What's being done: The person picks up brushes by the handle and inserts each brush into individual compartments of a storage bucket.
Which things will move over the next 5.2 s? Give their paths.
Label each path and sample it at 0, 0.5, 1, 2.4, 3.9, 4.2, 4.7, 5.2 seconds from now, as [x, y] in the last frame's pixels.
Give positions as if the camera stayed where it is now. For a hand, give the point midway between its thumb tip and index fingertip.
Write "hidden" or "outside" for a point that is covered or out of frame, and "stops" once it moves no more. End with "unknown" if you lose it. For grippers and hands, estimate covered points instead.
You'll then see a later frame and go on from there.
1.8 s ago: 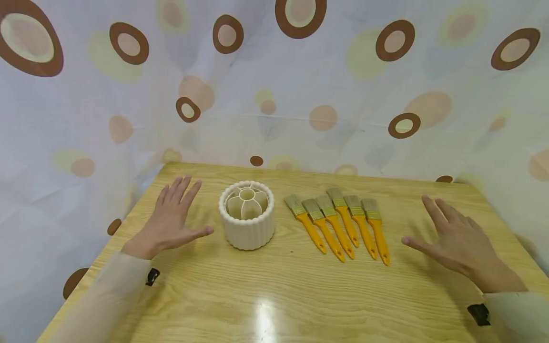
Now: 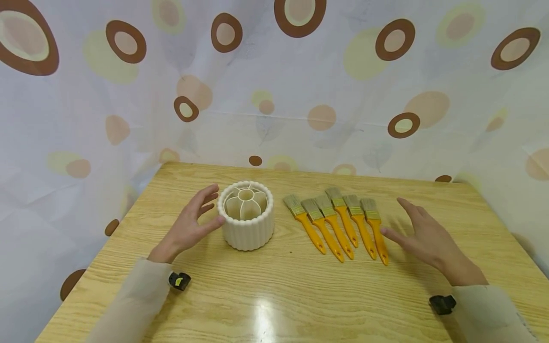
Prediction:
paintbrush with orange handle: [376, 229] [376, 229] [376, 229] [376, 229] [389, 228] stops
right hand: [393, 211] [389, 209] [387, 210] [377, 214] [387, 222] [388, 222] [387, 220] [381, 217]

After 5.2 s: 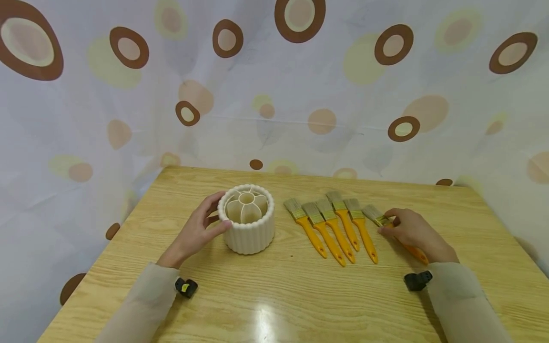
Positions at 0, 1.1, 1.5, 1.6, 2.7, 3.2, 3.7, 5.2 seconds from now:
paintbrush with orange handle: [392, 230] [394, 229] [395, 229] [395, 227] [392, 219] [387, 218] [379, 219] [336, 209]
right hand: [383, 220] [386, 224] [388, 223] [388, 222] [383, 210] [379, 209] [370, 210] [330, 200]

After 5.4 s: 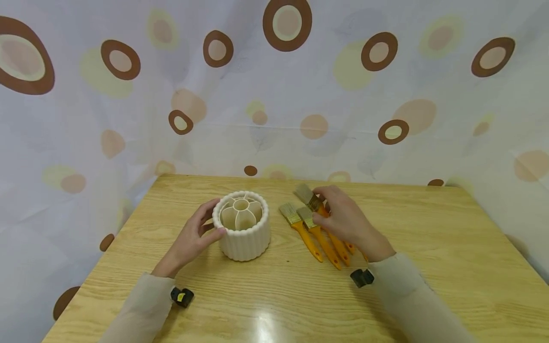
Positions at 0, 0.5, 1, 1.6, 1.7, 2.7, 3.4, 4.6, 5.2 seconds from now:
paintbrush with orange handle: [323, 212] [308, 209] [295, 206] [280, 198] [278, 197] [250, 183] [244, 188] [243, 201] [244, 207]
right hand: [317, 202] [304, 199] [291, 197] [279, 190] [278, 189] [253, 174] [248, 178] [248, 195] [248, 203]

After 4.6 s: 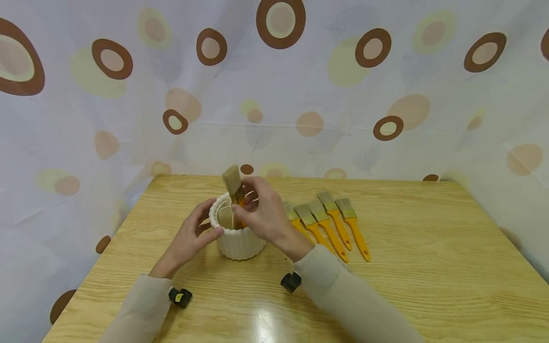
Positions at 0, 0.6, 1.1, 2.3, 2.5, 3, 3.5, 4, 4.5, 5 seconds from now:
paintbrush with orange handle: [239, 200] [240, 206] [239, 210] [240, 213] [239, 213] [225, 217] stops
right hand: [244, 194] [244, 202] [245, 206] [247, 209] [249, 208] [267, 201] [283, 198] [298, 199] [316, 195] [330, 195]

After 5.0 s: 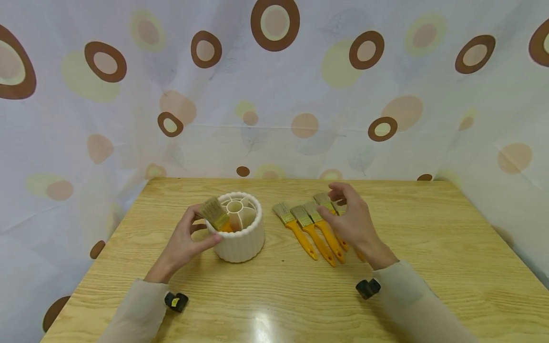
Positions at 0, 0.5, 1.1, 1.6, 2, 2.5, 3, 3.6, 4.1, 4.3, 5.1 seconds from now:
right hand: [326, 196] [337, 198] [347, 201] [350, 203] [350, 208] [351, 212] [348, 215] [350, 217] stops

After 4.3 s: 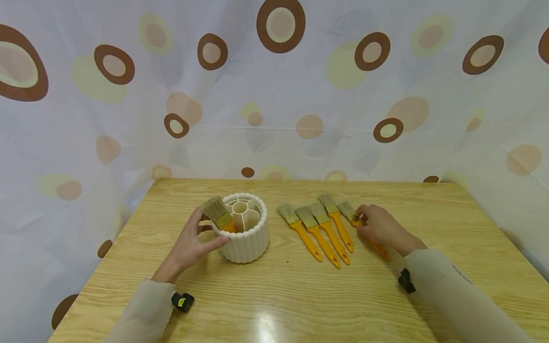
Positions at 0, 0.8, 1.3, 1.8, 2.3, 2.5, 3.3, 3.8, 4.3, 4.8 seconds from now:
paintbrush with orange handle: [362, 228] [366, 228] [369, 228] [369, 227] [369, 227] [370, 226] [371, 222] [364, 218] [359, 220] [353, 220]
right hand: [359, 220] [358, 217] [360, 219] [360, 219] [361, 220] [362, 219] [363, 213] [358, 210] [353, 211] [347, 211]

